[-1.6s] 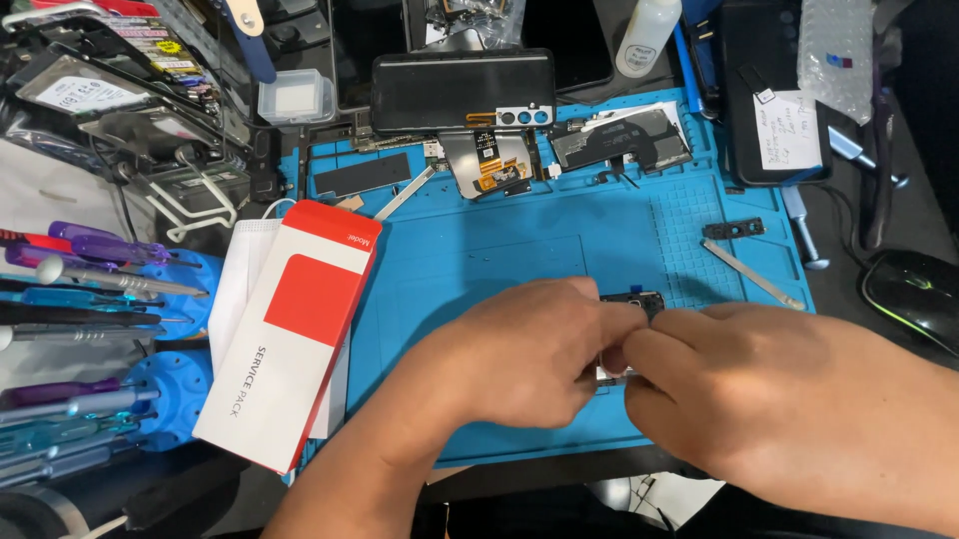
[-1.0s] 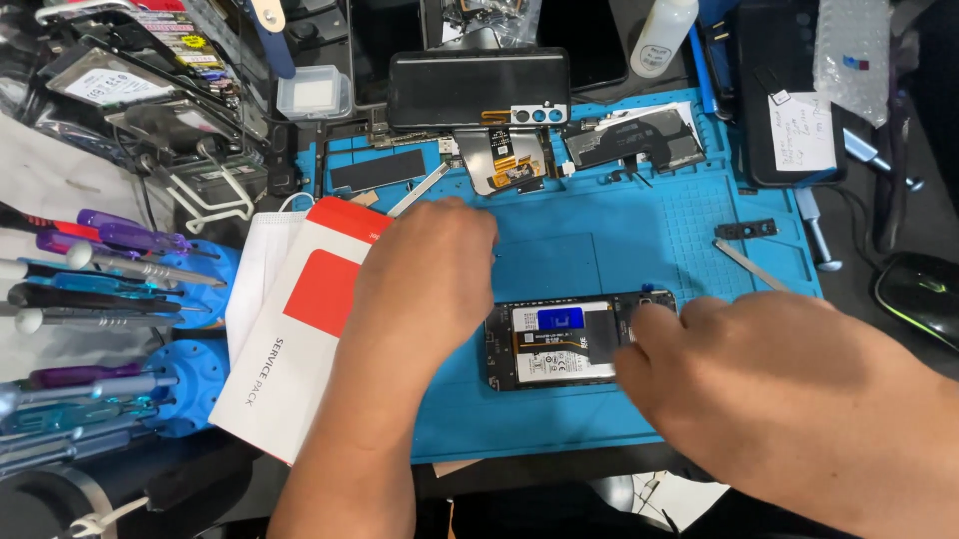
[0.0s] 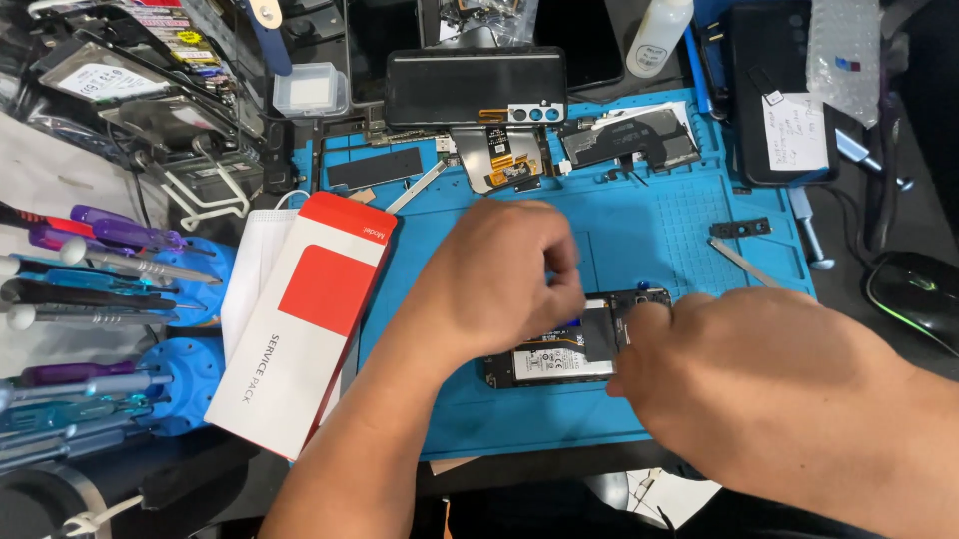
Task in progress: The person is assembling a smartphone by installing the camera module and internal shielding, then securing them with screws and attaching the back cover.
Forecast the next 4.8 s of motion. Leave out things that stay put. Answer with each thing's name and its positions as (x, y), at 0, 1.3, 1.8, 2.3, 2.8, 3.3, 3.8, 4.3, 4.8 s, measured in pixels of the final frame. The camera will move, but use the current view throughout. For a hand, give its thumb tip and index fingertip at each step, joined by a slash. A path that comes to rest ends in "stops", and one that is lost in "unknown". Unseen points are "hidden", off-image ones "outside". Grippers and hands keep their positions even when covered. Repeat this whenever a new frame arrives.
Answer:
silver precision screwdriver: hidden (787, 340) (767, 349) (793, 358) (704, 334) hidden hidden hidden hidden
left hand: (562, 283)/(555, 291) (665, 314)/(620, 318) (671, 319)/(693, 321) (672, 337)/(687, 315) (643, 344)/(683, 292) (582, 369)/(625, 330) (519, 224)/(550, 191) (450, 271)/(459, 277) (465, 271)/(457, 276)
right hand: (624, 394)/(693, 396) (817, 379)/(804, 317) (795, 402)/(780, 331) (797, 397)/(745, 351) (773, 353)/(724, 343) (688, 372)/(674, 361) (667, 345)/(643, 351) (675, 334)/(666, 353) (635, 356)/(679, 357)

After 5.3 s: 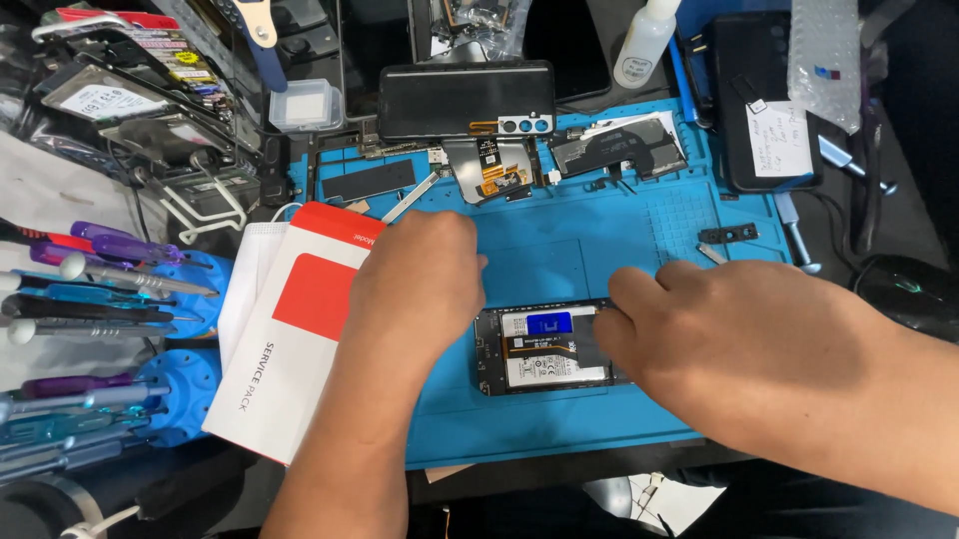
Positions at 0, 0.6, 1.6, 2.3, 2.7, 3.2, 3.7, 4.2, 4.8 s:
silver precision screwdriver: hidden hidden (710, 141) (713, 137) (712, 137) (704, 137) (743, 152) (733, 191) (736, 193)
left hand: (475, 266)/(454, 282) (474, 268)/(455, 284) (488, 255)/(470, 268) (509, 259)/(495, 269) (567, 252)/(564, 254) (589, 235)/(597, 219) (604, 228)/(610, 184) (616, 242)/(624, 200) (612, 238)/(621, 194)
right hand: (677, 336)/(660, 350) (667, 344)/(654, 360) (670, 153)/(684, 138) (675, 146)/(690, 136) (673, 145)/(685, 134) (685, 146)/(728, 84) (745, 153)/(849, 76) (728, 208)/(831, 137) (730, 211)/(805, 161)

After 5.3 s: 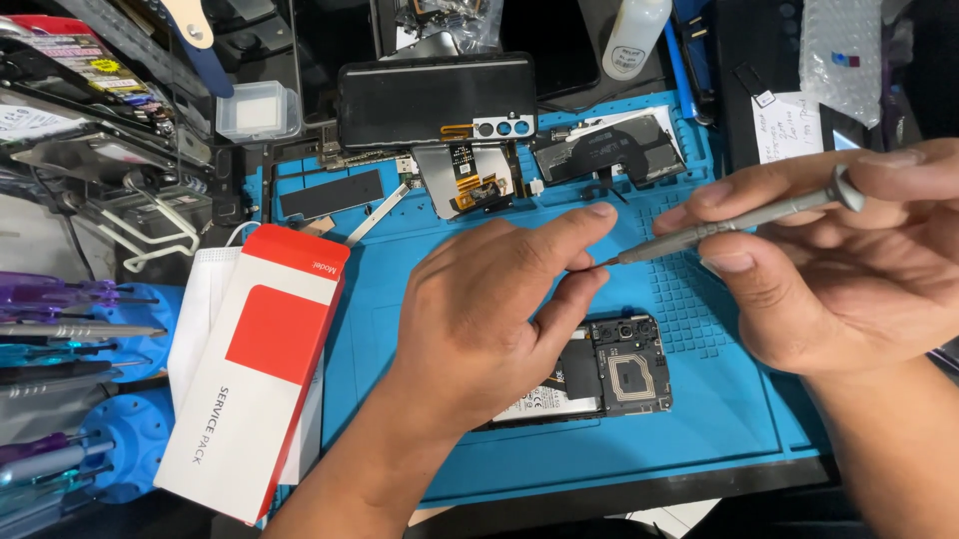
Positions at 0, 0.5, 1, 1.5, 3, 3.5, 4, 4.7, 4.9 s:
silver precision screwdriver: (734, 225) (716, 227) (685, 233) (666, 253) (687, 244) (696, 242) (690, 232) (717, 257) (711, 273)
left hand: (598, 265)/(603, 220) (597, 267)/(596, 208) (586, 277)/(585, 209) (572, 304)/(586, 236) (578, 317)/(579, 234) (581, 319)/(584, 234) (560, 287)/(588, 225) (599, 287)/(612, 230) (604, 292)/(618, 237)
right hand: (725, 238)/(827, 208) (710, 249)/(806, 198) (692, 273)/(780, 196) (685, 264)/(729, 208) (672, 260)/(680, 213) (672, 254)/(693, 215) (672, 262)/(759, 181) (712, 283)/(727, 212) (701, 298)/(709, 246)

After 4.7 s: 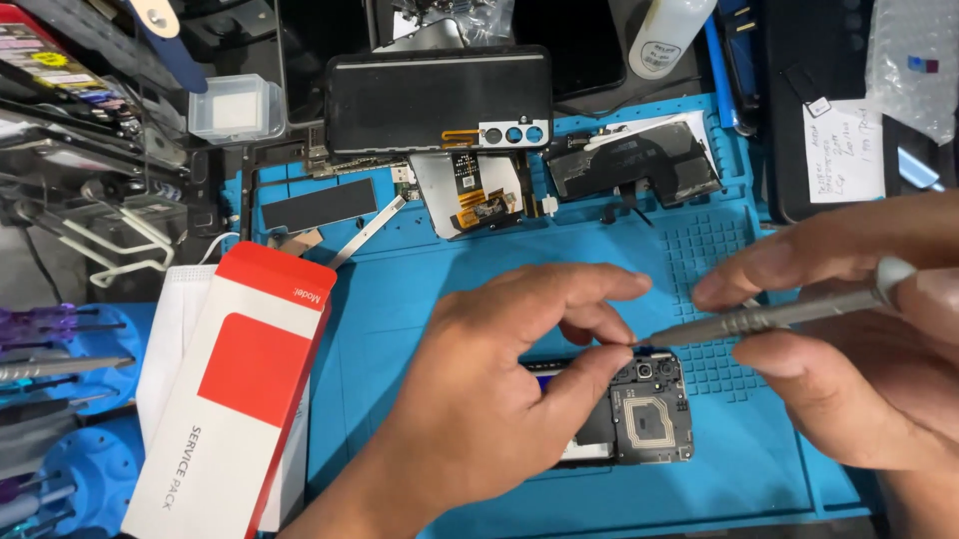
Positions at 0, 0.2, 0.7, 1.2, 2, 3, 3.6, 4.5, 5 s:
silver precision screwdriver: (769, 317) (758, 333) (777, 338) (767, 350) (755, 384) (738, 405) (730, 390) hidden hidden
left hand: (624, 346)/(645, 285) (628, 348)/(651, 290) (619, 348)/(649, 294) (633, 352)/(643, 295) (601, 402)/(708, 323) (607, 386)/(692, 337) (709, 400)/(701, 400) (708, 406)/(708, 398) (591, 295)/(635, 253)
right hand: (760, 346)/(785, 265) (743, 358)/(758, 301) (754, 376)/(760, 270) (779, 367)/(777, 302) (756, 414)/(800, 356) (759, 479)/(742, 406) (714, 411)/(759, 386) (748, 414)/(752, 400) (761, 409)/(752, 409)

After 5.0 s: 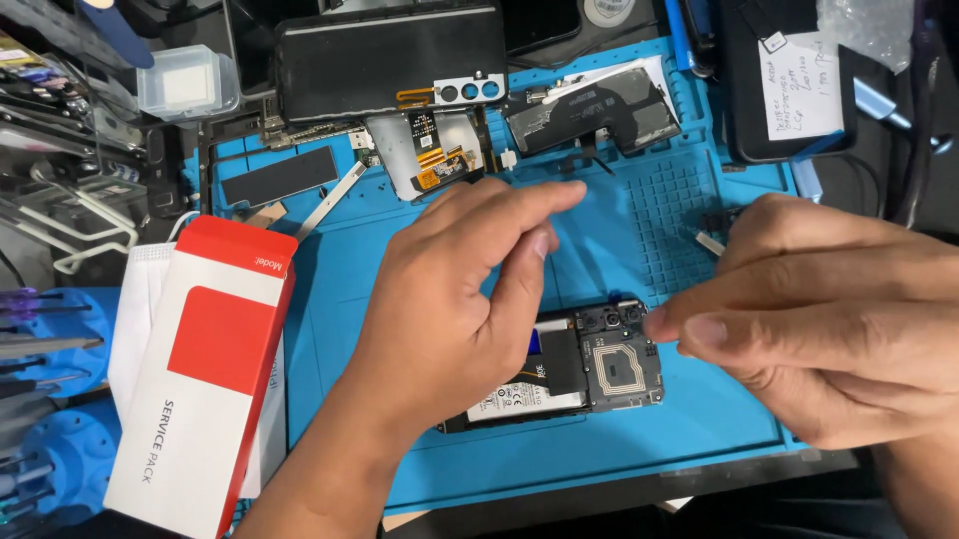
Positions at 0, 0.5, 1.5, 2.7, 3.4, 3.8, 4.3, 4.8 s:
silver precision screwdriver: hidden (835, 235) hidden hidden outside stops
black phone back cover: (391, 63) (391, 63) (391, 63) (340, 37) (577, 356) (557, 320) (573, 351) (564, 344)
small black camera lens bracket: (718, 220) (718, 220) (718, 220) (718, 220) (718, 220) (731, 221) (733, 218) (781, 218)
left hand: (539, 237)/(579, 191) (575, 324)/(556, 294) (544, 441)/(502, 353) (512, 263)/(555, 259) (550, 371)/(651, 259) (540, 266)/(631, 237) (632, 334)/(655, 280) (621, 322)/(636, 277)
right hand: (710, 337)/(694, 331) (873, 209)/(822, 191) (854, 181)/(850, 157) (511, 73)/(515, 81) (798, 233)/(762, 184) (775, 241)/(770, 217) (770, 240)/(764, 185) (825, 241)/(827, 216)

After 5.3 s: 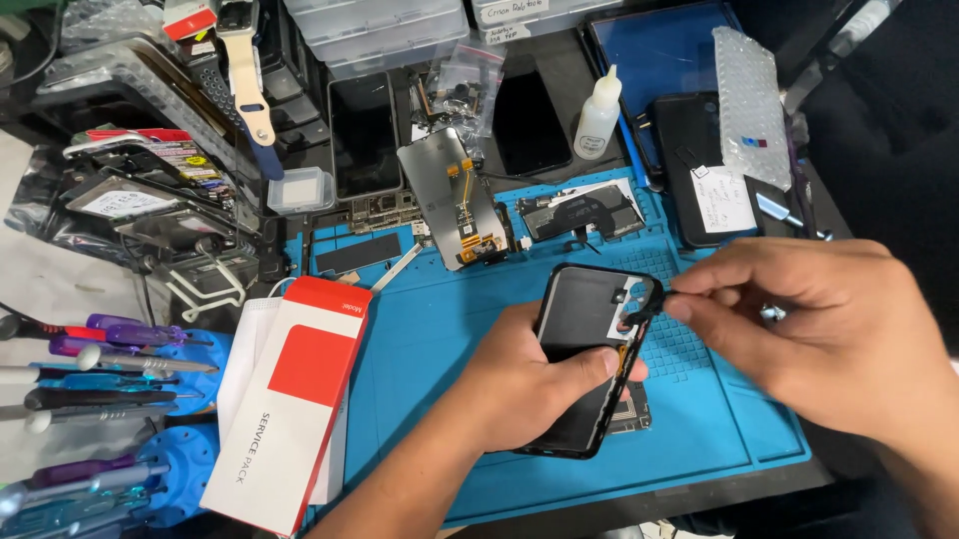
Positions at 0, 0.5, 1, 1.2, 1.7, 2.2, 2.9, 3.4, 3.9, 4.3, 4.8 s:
black phone back cover: (584, 359) (576, 361) (583, 365) (583, 366) (585, 370) (582, 366) (590, 370) (588, 367) (580, 372) (571, 365) (527, 316)
small black camera lens bracket: (646, 307) (633, 311) (640, 322) (641, 323) (644, 329) (635, 320) (644, 322) (640, 320) (633, 316) (629, 313) (566, 256)
left hand: (614, 353)/(624, 341) (616, 342)/(619, 341) (621, 349)/(610, 360) (619, 356)/(613, 363) (601, 367)/(579, 378) (620, 349)/(608, 361) (625, 351)/(616, 363) (623, 348)/(606, 366) (587, 359)/(576, 369) (602, 341)/(598, 339) (552, 288)/(552, 279)
right hand: (670, 307)/(680, 295) (659, 306)/(653, 289) (669, 305)/(661, 303) (666, 305)/(665, 307) (667, 312)/(662, 315) (655, 311)/(659, 312) (651, 340)/(662, 288) (643, 322)/(660, 291) (637, 327)/(651, 292) (629, 321)/(649, 288) (646, 323)/(646, 257)

